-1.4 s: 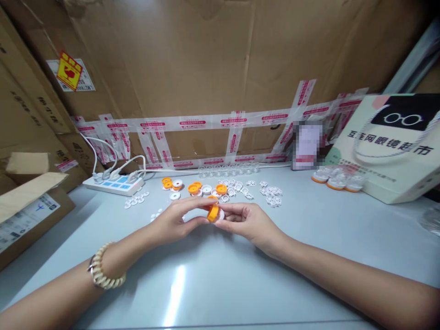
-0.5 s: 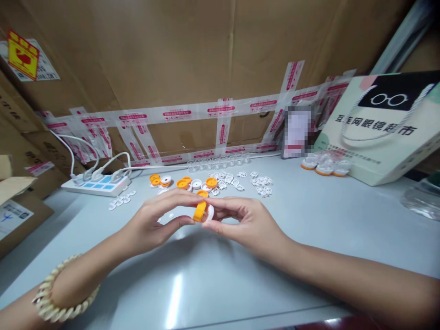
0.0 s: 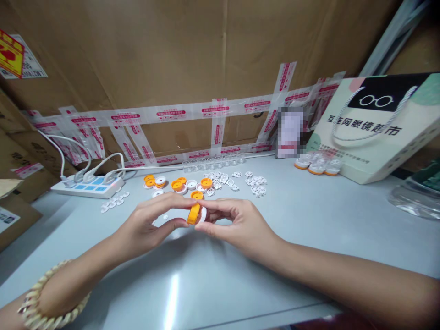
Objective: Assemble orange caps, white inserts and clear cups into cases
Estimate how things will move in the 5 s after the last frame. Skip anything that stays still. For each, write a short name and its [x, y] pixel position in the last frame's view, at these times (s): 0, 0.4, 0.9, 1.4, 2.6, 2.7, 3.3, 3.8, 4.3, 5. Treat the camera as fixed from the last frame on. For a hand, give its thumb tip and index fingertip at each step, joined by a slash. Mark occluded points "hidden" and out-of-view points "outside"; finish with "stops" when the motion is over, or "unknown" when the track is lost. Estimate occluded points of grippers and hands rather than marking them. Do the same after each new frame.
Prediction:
orange cap: [194, 214] [194, 214] [194, 214] [195, 218] [188, 219] [188, 220] [188, 220] [176, 227] stops
white round cover: [202, 215] [202, 216] [202, 216] [202, 219] [191, 227] hidden hidden hidden [187, 230] [187, 230]
white insert stem: hidden hidden hidden hidden hidden hidden [247, 173] [189, 214] [187, 207] [185, 207]
left hand: [187, 222]/[199, 205] [189, 223]/[199, 206] [188, 223]/[196, 206] [189, 225]/[202, 208] [189, 227]/[198, 215] [189, 228]/[197, 210] [192, 229]/[198, 208] [188, 224]/[193, 212] [177, 214]/[185, 207] [177, 212]/[184, 205]
right hand: [198, 228]/[188, 209] [199, 228]/[187, 207] [201, 228]/[189, 204] [199, 230]/[187, 209] [224, 182]/[226, 188] [241, 170]/[242, 174] [242, 173]/[248, 173] [181, 215]/[196, 209] [220, 172]/[222, 172] [221, 189]/[218, 191]

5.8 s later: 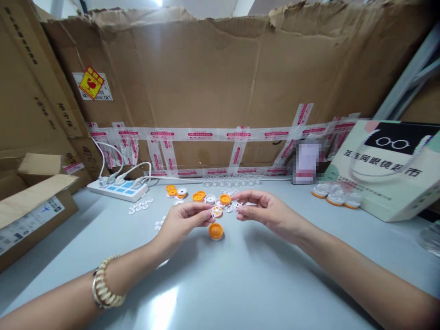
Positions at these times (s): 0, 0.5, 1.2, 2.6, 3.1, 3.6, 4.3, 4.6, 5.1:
white insert stem: [216, 213] [215, 213] [216, 209] [222, 224] [226, 225] [224, 226] [221, 229] [215, 215] [215, 216]
white perforated insert: [237, 206] [237, 208] [232, 206] [228, 224] [229, 224] [227, 224] [223, 229] [217, 215] [217, 216]
left hand: [211, 212]/[214, 208] [211, 214]/[214, 209] [217, 209]/[216, 205] [221, 223]/[221, 221] [223, 227]/[222, 224] [224, 233]/[224, 226] [219, 232]/[224, 229] [209, 218]/[212, 216] [210, 220]/[213, 216]
right hand: [238, 209]/[231, 201] [234, 210]/[228, 202] [232, 203]/[236, 199] [223, 232]/[223, 223] [224, 233]/[230, 220] [224, 230]/[224, 220] [225, 220]/[227, 234] [242, 205]/[238, 203] [234, 210]/[235, 212]

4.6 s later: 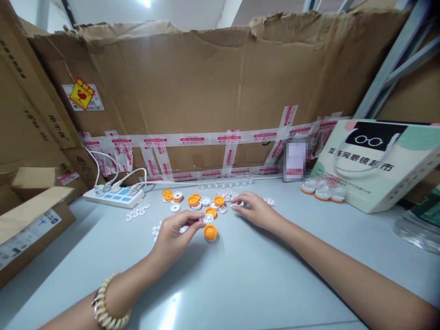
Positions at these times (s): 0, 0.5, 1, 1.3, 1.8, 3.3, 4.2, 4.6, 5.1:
white insert stem: [208, 218] [208, 220] [212, 228] [213, 226] [215, 226] [214, 227] [212, 222] [213, 225] [215, 225]
white perforated insert: [209, 218] [209, 219] [214, 228] [215, 226] [215, 226] hidden hidden hidden hidden
white perforated insert: hidden [226, 206] [224, 218] [224, 215] [222, 216] [216, 226] stops
left hand: [202, 222]/[205, 220] [203, 223]/[206, 220] [209, 230]/[213, 228] [209, 229]/[209, 227] [208, 229]/[209, 230] [211, 235]/[218, 224] [208, 226]/[211, 220] [210, 229]/[214, 222] [210, 230]/[214, 226]
right hand: [234, 206]/[231, 205] [226, 212]/[228, 214] [220, 219]/[218, 215] [219, 219]/[215, 209] [219, 222]/[214, 212] [213, 236]/[207, 223] [217, 219]/[213, 217] [214, 220]/[210, 218] [212, 227]/[213, 222]

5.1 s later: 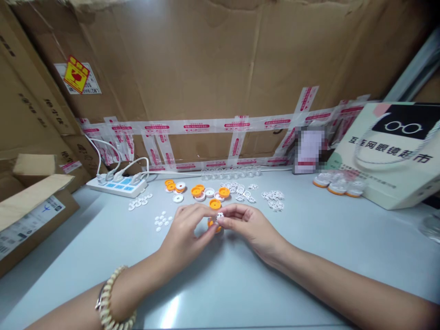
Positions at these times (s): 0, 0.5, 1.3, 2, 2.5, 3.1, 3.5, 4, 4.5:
orange cap: [215, 226] [215, 225] [218, 224] [217, 225] [217, 225] [209, 212] [205, 203] [209, 242] [209, 237]
white insert stem: [220, 218] [223, 210] [218, 219] [216, 221] [217, 220] [208, 206] [207, 193] [210, 225] [209, 220]
white perforated insert: [220, 216] [223, 209] [218, 217] [216, 219] [217, 218] [207, 204] [207, 190] [210, 221] [209, 216]
clear plastic cup: hidden hidden hidden hidden hidden [258, 169] [243, 147] [216, 209] [211, 217]
left hand: [215, 222]/[219, 219] [219, 237]/[214, 223] [221, 231]/[221, 221] [220, 232]/[221, 222] [219, 234]/[219, 224] [217, 226]/[209, 211] [210, 206]/[214, 196] [214, 249]/[217, 221] [212, 240]/[206, 225]
right hand: [217, 221]/[218, 215] [223, 212]/[217, 208] [220, 218]/[217, 220] [218, 223]/[217, 227] [222, 209]/[219, 202] [255, 174]/[254, 165] [248, 146]/[246, 136] [223, 220]/[208, 194] [213, 232]/[201, 209]

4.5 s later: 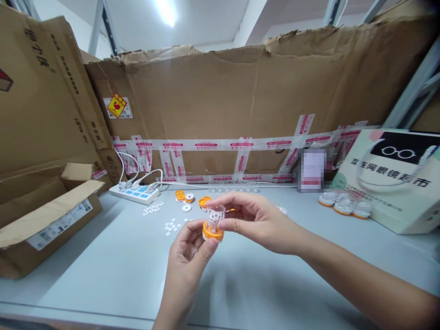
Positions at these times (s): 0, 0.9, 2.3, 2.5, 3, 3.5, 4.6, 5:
orange cap: [213, 233] [207, 236] [204, 237] [205, 237] [237, 218] [328, 208] stops
white insert stem: [214, 221] [211, 223] [207, 223] [207, 224] [239, 209] hidden hidden hidden
white perforated insert: [214, 217] [212, 220] [208, 221] [207, 221] [239, 207] hidden hidden hidden
clear plastic cup: [215, 215] [212, 221] [208, 222] [207, 223] [239, 207] [330, 200] stops
left hand: [216, 234]/[211, 225] [210, 237]/[205, 229] [206, 236]/[195, 230] [206, 238]/[196, 228] [214, 242]/[207, 229] [213, 246]/[216, 244] [146, 212]/[145, 214] [219, 231]/[222, 235]
right hand: [216, 225]/[208, 210] [212, 233]/[206, 218] [211, 235]/[216, 218] [211, 236]/[213, 219] [237, 225]/[240, 196] [322, 208]/[327, 197] [325, 204]/[336, 195] [329, 202]/[341, 195]

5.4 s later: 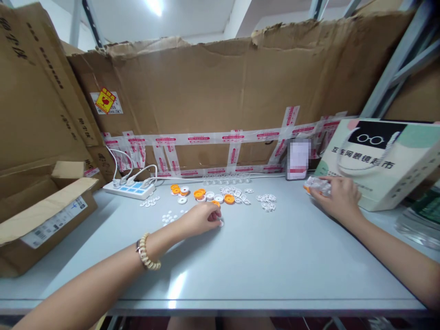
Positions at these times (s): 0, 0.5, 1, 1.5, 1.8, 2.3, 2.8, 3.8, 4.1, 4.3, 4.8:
white round cover: [182, 200] [182, 200] [183, 199] [220, 217] [217, 219] [212, 217] stops
left hand: [219, 222]/[220, 220] [154, 203]/[153, 205] [184, 202]/[180, 201] [220, 223]/[224, 218] [215, 224]/[219, 219] [171, 196]/[170, 198] [149, 213]/[150, 215] [154, 212]/[152, 213] [154, 205]/[152, 206] [166, 204]/[163, 202] [206, 213]/[213, 210]
right hand: [310, 187]/[320, 179] [309, 186]/[316, 179] [309, 187]/[313, 182] [309, 187]/[313, 180] [308, 187]/[312, 181] [308, 188]/[310, 182] [307, 188]/[308, 183] [308, 187]/[309, 181] [281, 194]/[279, 187] [241, 201]/[236, 198] [212, 220]/[213, 211]

